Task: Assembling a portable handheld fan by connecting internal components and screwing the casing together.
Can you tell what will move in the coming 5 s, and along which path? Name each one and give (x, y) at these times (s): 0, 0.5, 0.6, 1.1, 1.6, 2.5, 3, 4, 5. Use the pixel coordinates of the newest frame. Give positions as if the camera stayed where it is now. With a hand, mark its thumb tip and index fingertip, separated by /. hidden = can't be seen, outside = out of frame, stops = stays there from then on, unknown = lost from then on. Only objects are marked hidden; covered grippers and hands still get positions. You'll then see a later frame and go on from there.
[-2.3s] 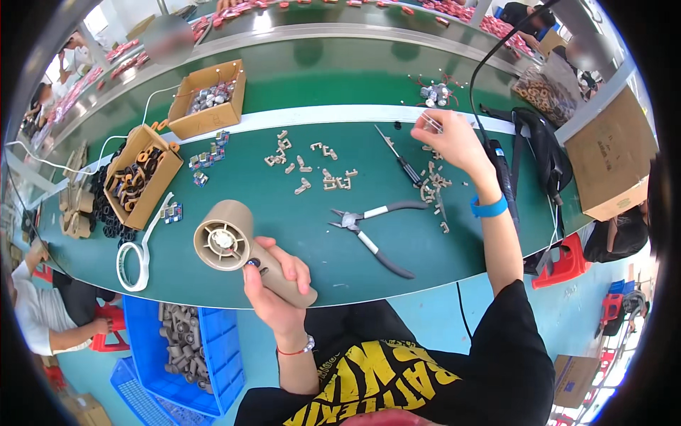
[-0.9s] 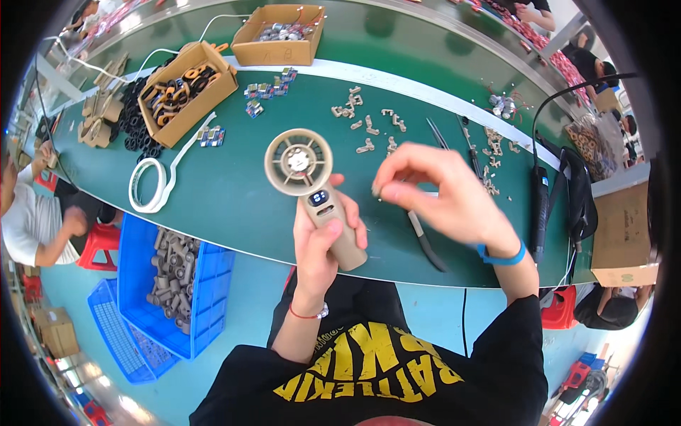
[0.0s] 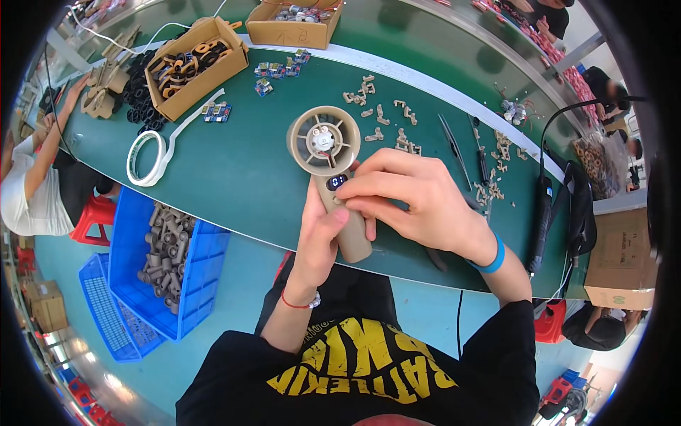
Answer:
tiny beige switch button: (337, 200) (340, 200) hidden hidden hidden hidden (371, 187) (339, 195) (338, 202)
left hand: (344, 208)/(352, 160) (347, 213)/(336, 154) (348, 217)/(339, 155) (350, 222)/(338, 156) (355, 219)/(341, 159) (358, 218)/(355, 172) (334, 210)/(347, 156) (347, 216)/(348, 165) (348, 217)/(348, 167)
right hand: (359, 207)/(349, 195) (357, 208)/(351, 197) (358, 207)/(353, 195) (362, 209)/(354, 197) (366, 211)/(352, 193) (359, 202)/(357, 185) (380, 188)/(375, 178) (366, 202)/(350, 193) (358, 208)/(345, 199)

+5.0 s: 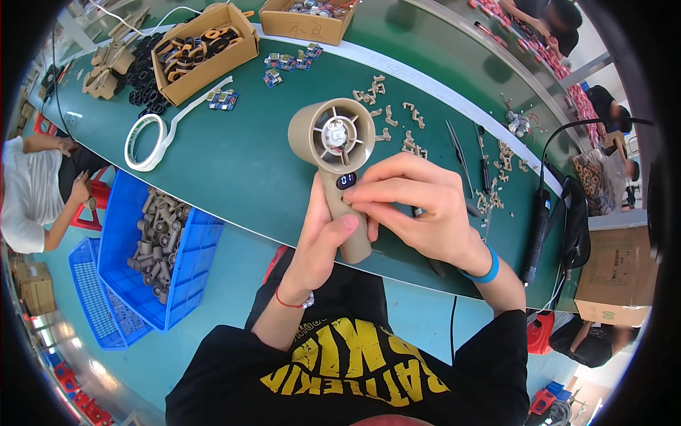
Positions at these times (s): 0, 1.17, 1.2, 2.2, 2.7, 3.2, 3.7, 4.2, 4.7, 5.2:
beige handheld fan body: (340, 179) (344, 192) (343, 193) (340, 192) (332, 185) (334, 188) (326, 188) (311, 181) (307, 182) (328, 169)
beige fan handle cover: (352, 213) (346, 219) (345, 220) (342, 224) (337, 223) (338, 225) (336, 227) (349, 204) (344, 211) (361, 203)
left hand: (353, 215)/(356, 165) (354, 220)/(358, 175) (352, 220)/(357, 176) (349, 227)/(359, 182) (330, 207)/(359, 172) (330, 207)/(357, 174) (325, 205)/(350, 173) (322, 217)/(317, 161) (328, 205)/(322, 158) (347, 200)/(345, 149)
right hand: (364, 207)/(352, 196) (358, 220)/(342, 175) (357, 221)/(342, 176) (350, 218)/(339, 164) (350, 216)/(333, 170) (349, 216)/(333, 171) (349, 219)/(330, 181) (342, 234)/(335, 172) (332, 238)/(338, 169) (338, 232)/(352, 160)

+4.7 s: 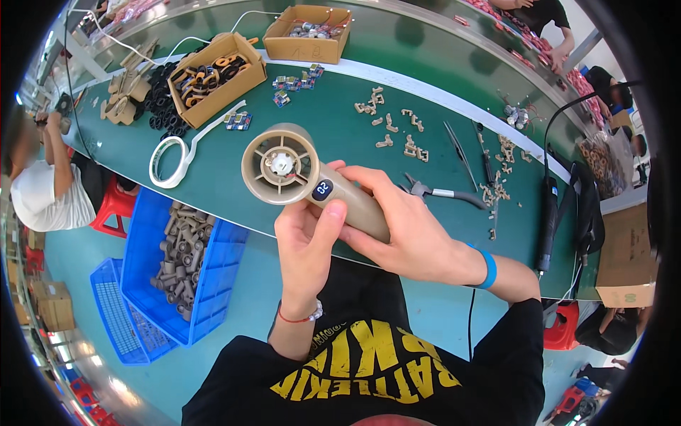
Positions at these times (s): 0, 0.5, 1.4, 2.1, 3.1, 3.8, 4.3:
beige handheld fan body: (318, 186) (335, 173) (475, 73) (467, 88) stops
beige fan handle cover: (352, 210) (366, 201) (467, 119) (458, 135) (453, 139) (460, 139) (464, 143)
left hand: (337, 204)/(330, 165) (354, 199)/(349, 155) outside/(495, 27) outside/(488, 43) outside/(483, 43) outside/(481, 40) outside/(485, 34)
right hand: (344, 236)/(344, 172) (349, 229)/(356, 164) (460, 100)/(445, 97) (446, 120)/(431, 93) (447, 118)/(425, 97) (474, 106)/(429, 100) (476, 104)/(424, 98)

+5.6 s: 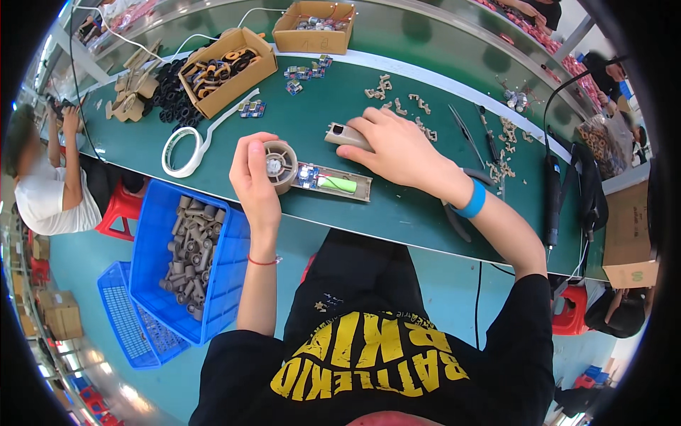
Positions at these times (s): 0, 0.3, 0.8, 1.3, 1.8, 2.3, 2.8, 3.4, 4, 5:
beige handheld fan body: (308, 176) (307, 179) (308, 179) (306, 177) (319, 191) (381, 212) (384, 208) (384, 208) (383, 207) (406, 205)
black electric screwdriver: (552, 200) (552, 200) (552, 200) (551, 196) (559, 172) (543, 185) (501, 161) (497, 157) (497, 147) (511, 170)
left hand: (250, 141)/(273, 141) (256, 143)/(276, 143) (291, 182)/(283, 147) (295, 192)/(300, 163) (309, 206)/(318, 175) (369, 228)/(382, 200) (378, 222)/(386, 195) (378, 222)/(385, 196) (378, 221)/(384, 192) (399, 216)/(404, 181)
right hand: (347, 151)/(356, 127) (362, 160)/(357, 135) (509, 161)/(507, 148) (551, 203)/(562, 200) (581, 157)/(555, 142) (617, 202)/(572, 116) (586, 182)/(474, 109) (579, 180)/(460, 111) (583, 166)/(448, 125) (569, 214)/(508, 119)

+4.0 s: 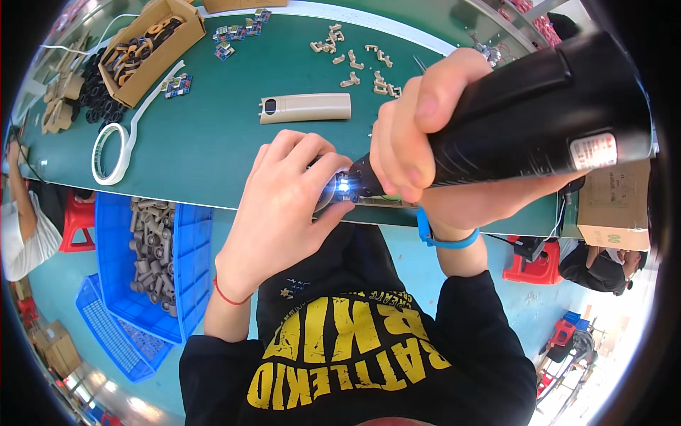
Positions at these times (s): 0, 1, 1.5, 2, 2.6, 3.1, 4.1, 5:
beige handheld fan body: (344, 186) (371, 180) (382, 171) (378, 183) (376, 181) (377, 183) (349, 194) (313, 214)
black electric screwdriver: (505, 126) (511, 149) (555, 131) (539, 128) (534, 143) (526, 165) stops
left hand: (339, 203)/(343, 170) (364, 193)/(367, 151) (373, 190)/(374, 155) (366, 194)/(365, 164) (358, 200)/(363, 161) (351, 201)/(356, 177) (341, 211)/(351, 181) (294, 226)/(314, 200)
right hand: (609, 170)/(445, 94) (570, 203)/(508, 84) (601, 145)/(569, 85) (535, 121)/(529, 127) (403, 214)/(397, 169) (386, 198)/(393, 172) (372, 220)/(379, 183) (355, 188)/(350, 174)

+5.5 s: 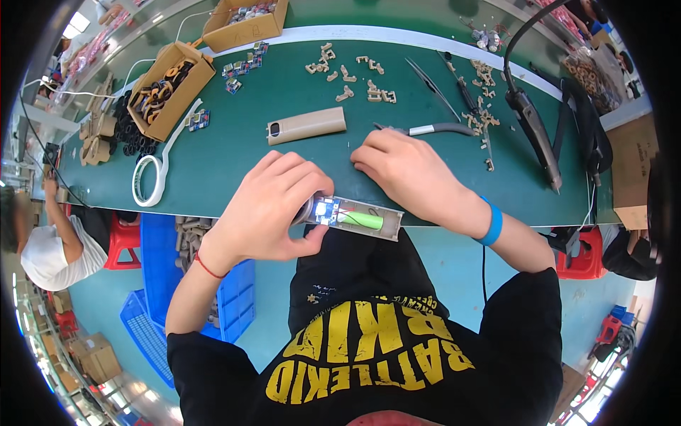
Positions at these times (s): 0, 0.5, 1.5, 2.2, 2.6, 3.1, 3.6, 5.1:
metal tweezers: (432, 87) (432, 87) (432, 87) (432, 87) (432, 87) (432, 87) (432, 87) (430, 137)
right hand: (368, 174)/(363, 161) (363, 242)/(350, 199) (363, 242)/(345, 199) (364, 243)/(348, 199) (365, 244)/(349, 199) (366, 242)/(350, 198) (370, 224)/(354, 191) (414, 174)/(403, 174)

